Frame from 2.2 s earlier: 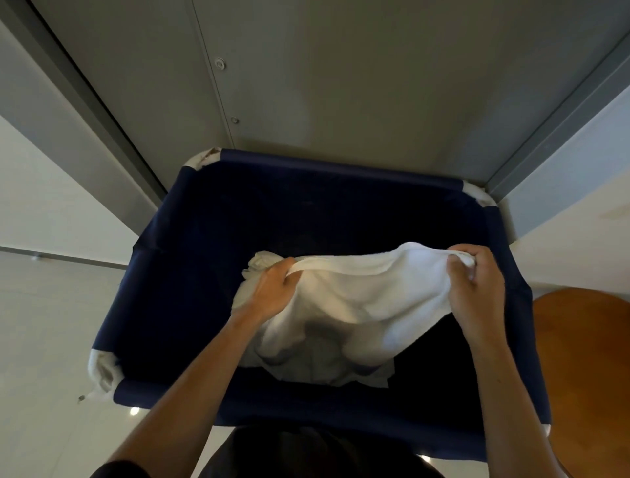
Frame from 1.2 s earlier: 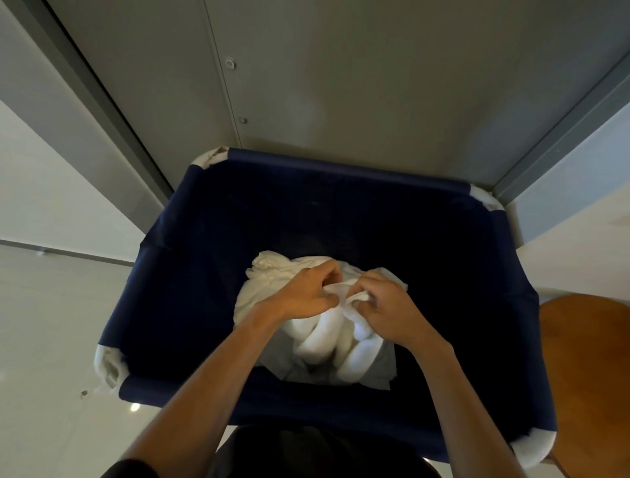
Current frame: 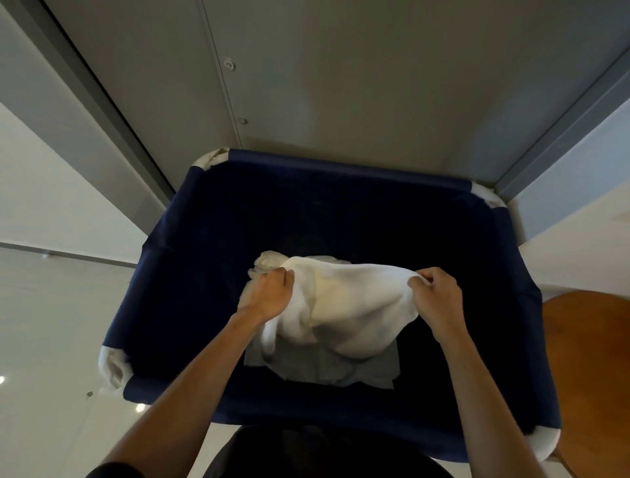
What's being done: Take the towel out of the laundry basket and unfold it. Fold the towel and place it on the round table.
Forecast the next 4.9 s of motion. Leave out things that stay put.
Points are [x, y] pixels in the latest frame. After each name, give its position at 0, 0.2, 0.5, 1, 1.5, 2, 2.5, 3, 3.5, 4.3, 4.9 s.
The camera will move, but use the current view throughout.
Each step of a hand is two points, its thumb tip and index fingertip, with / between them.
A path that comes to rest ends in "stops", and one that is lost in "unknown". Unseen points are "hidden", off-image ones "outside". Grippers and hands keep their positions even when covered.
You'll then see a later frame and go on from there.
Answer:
white towel: [345, 304] [333, 314] [330, 318] [334, 316] [352, 306] [359, 299] [328, 289] [328, 279] [331, 308] [449, 356] outside
left hand: [288, 268]/[284, 291] [312, 275]/[310, 288] [331, 282]/[329, 290] [329, 279]/[334, 284] [299, 319]/[307, 305] [301, 314]/[305, 301] [246, 228]/[246, 234] [243, 242]/[238, 248] [265, 259]/[269, 246] [377, 227]/[385, 227] outside
right hand: [416, 277]/[413, 274] [378, 281]/[376, 285] [344, 293]/[343, 291] [356, 291]/[358, 286] [387, 271]/[390, 259] [406, 269]/[409, 257] [433, 268]/[431, 261] [425, 264]/[425, 254] [423, 312]/[444, 296] [627, 366]/outside outside

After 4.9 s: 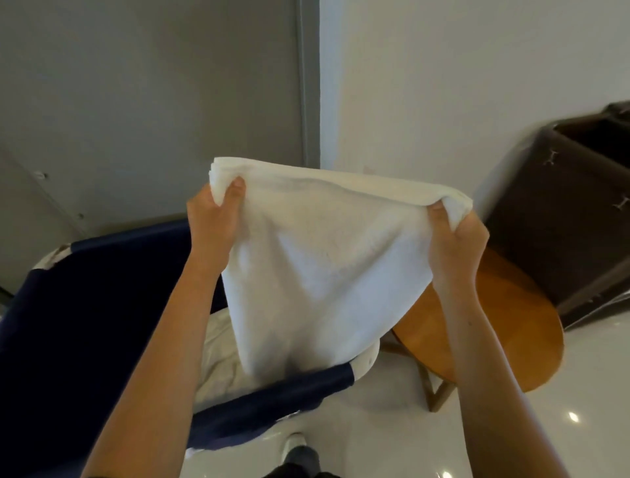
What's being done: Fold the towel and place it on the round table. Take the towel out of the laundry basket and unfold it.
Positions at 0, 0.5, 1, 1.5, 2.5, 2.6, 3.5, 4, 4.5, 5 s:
white towel: [320, 266] [402, 235] [464, 199] [500, 160] [489, 275] [486, 292] [467, 330] [458, 320] stops
left hand: [237, 177]/[243, 190] [381, 120]/[386, 122] [479, 51]/[486, 52] [491, 49]/[496, 51] [485, 211]/[492, 208] [485, 229]/[487, 229] [438, 246]/[436, 246] [447, 277]/[449, 282] [461, 357]/[465, 360] [427, 456]/[435, 455]
right hand: [439, 195]/[437, 192] [559, 147]/[554, 146] outside outside [627, 208]/[620, 208] [616, 227]/[611, 229] [543, 242]/[542, 243] [523, 257]/[518, 264] [513, 314]/[508, 320] [460, 374]/[467, 380]

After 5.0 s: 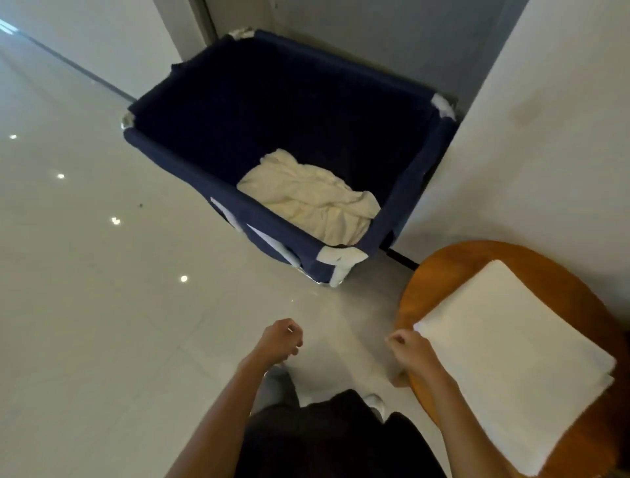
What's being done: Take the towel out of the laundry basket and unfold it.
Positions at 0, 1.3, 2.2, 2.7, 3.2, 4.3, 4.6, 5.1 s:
white towel: [307, 200] [307, 200] [307, 200] [307, 200] [300, 182] [254, 122] [253, 110] [252, 85]
left hand: [297, 334]/[302, 339] [220, 153]/[223, 160] [248, 175]/[248, 177] [257, 192]/[256, 196] [261, 186]/[261, 190] [256, 112]/[260, 112] [257, 76]/[259, 75] [237, 33]/[241, 36]
right hand: [387, 339]/[387, 348] [282, 183]/[280, 192] [280, 178]/[278, 185] [294, 179]/[299, 172] [284, 183]/[286, 189] [264, 103]/[267, 98] [259, 102]/[281, 90] [277, 98]/[279, 101]

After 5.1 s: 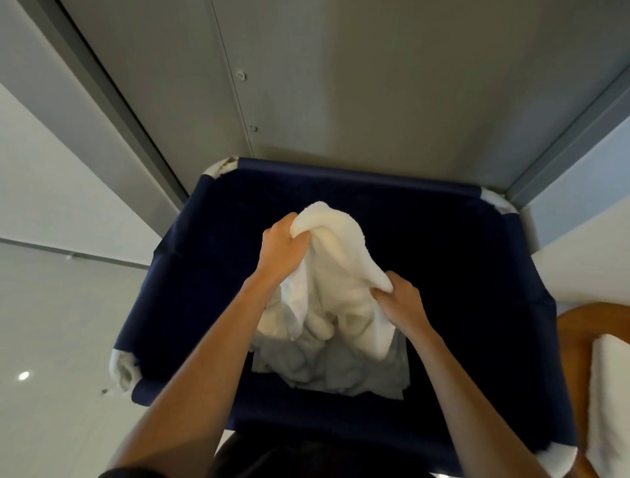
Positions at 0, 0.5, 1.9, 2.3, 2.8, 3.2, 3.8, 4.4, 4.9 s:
white towel: [333, 281] [339, 268] [321, 295] [339, 300] [334, 303] [356, 298] [348, 302] [349, 287] [334, 301]
left hand: [304, 231]/[307, 231] [324, 224]/[320, 216] [353, 251]/[352, 265] [324, 288]/[337, 268] [356, 262]/[356, 255] [342, 294]/[350, 269] [368, 258]/[363, 259] [315, 260]/[322, 266] [353, 231]/[362, 242]
right hand: [375, 288]/[376, 289] [365, 267]/[379, 250] [336, 282]/[342, 229] [364, 262]/[357, 259] [336, 286]/[343, 249] [375, 258]/[368, 249] [365, 266]/[379, 213] [385, 259]/[377, 254] [362, 247]/[364, 240]

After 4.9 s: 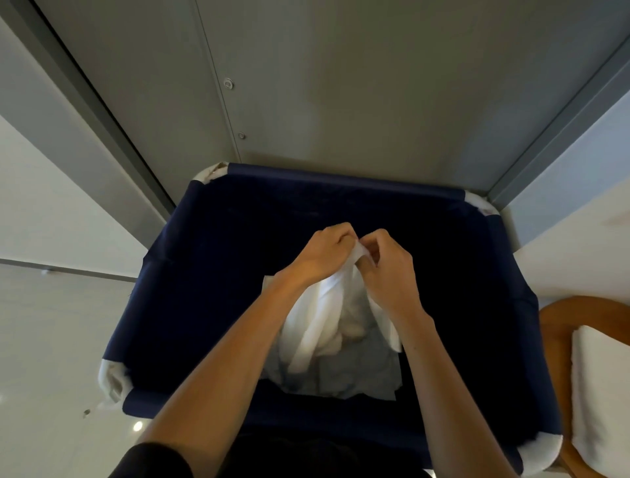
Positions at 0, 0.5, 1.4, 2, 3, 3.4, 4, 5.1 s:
white towel: [330, 306] [338, 312] [329, 315] [330, 293] [339, 293] [334, 293] [329, 294] [336, 310]
left hand: [347, 236]/[357, 247] [349, 265]/[339, 261] [340, 218]/[357, 217] [322, 238]/[325, 235] [356, 237]/[339, 237] [353, 242]/[356, 239] [351, 226]/[351, 226] [344, 261]/[350, 255]
right hand: [357, 252]/[358, 245] [358, 246]/[357, 257] [338, 257]/[352, 235] [369, 227]/[360, 228] [375, 221]/[363, 222] [382, 232]/[379, 226] [346, 271]/[352, 268] [359, 277]/[355, 273]

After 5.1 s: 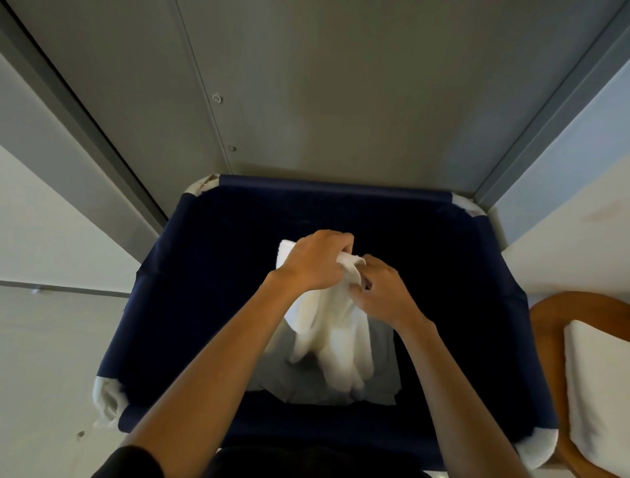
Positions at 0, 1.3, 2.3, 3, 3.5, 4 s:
white towel: [330, 315] [305, 292] [330, 321] [304, 303] [306, 320] [298, 311]
left hand: [335, 266]/[341, 260] [282, 228]/[289, 222] [327, 269]/[327, 265] [299, 253]/[299, 249] [313, 260]/[311, 264] [288, 251]/[283, 257]
right hand: [351, 282]/[346, 278] [356, 297]/[355, 297] [382, 293]/[367, 279] [359, 293]/[333, 284] [326, 276]/[338, 273] [373, 299]/[366, 293]

